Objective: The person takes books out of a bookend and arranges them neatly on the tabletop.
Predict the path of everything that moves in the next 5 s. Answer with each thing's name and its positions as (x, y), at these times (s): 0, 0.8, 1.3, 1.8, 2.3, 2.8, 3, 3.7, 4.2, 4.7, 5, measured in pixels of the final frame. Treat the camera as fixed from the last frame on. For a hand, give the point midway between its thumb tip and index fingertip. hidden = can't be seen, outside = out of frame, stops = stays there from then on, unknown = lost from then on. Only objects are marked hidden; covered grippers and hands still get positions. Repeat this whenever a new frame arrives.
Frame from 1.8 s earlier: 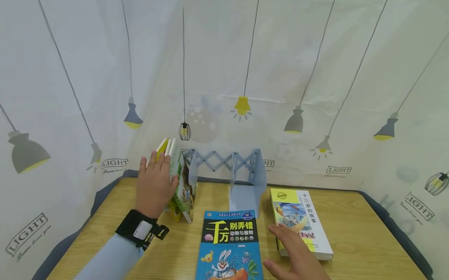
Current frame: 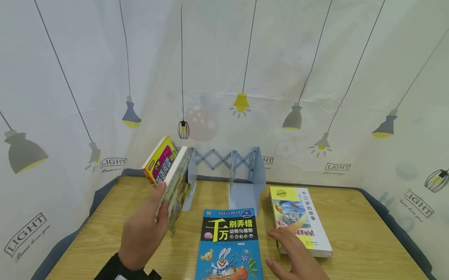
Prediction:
white and green book with lion cover: (177, 189) (210, 239) (224, 252) (234, 235) (229, 247) stops
yellow and pink English reading book: (163, 166) (163, 166) (163, 166) (163, 166) (163, 166) (163, 166) (163, 166) (163, 166) (170, 176) (176, 176) (177, 177)
left hand: (169, 192) (181, 211) (197, 213) (188, 198) (189, 204) (198, 211) (206, 215) (200, 200) (161, 159) (176, 167) (176, 177)
right hand: (263, 238) (254, 241) (261, 255) (261, 243) (254, 251) (259, 238) (264, 227) (260, 226) (261, 232) stops

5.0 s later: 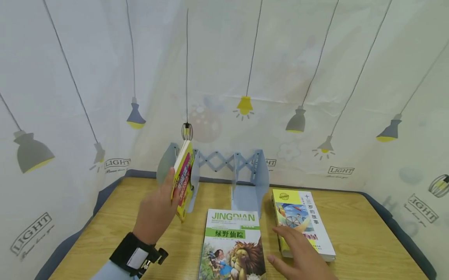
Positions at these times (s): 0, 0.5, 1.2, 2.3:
yellow and pink English reading book: (183, 179) (180, 184) (194, 223) (234, 248)
left hand: (180, 178) (175, 191) (179, 212) (201, 211)
right hand: (266, 235) (267, 239) (262, 240) (256, 253)

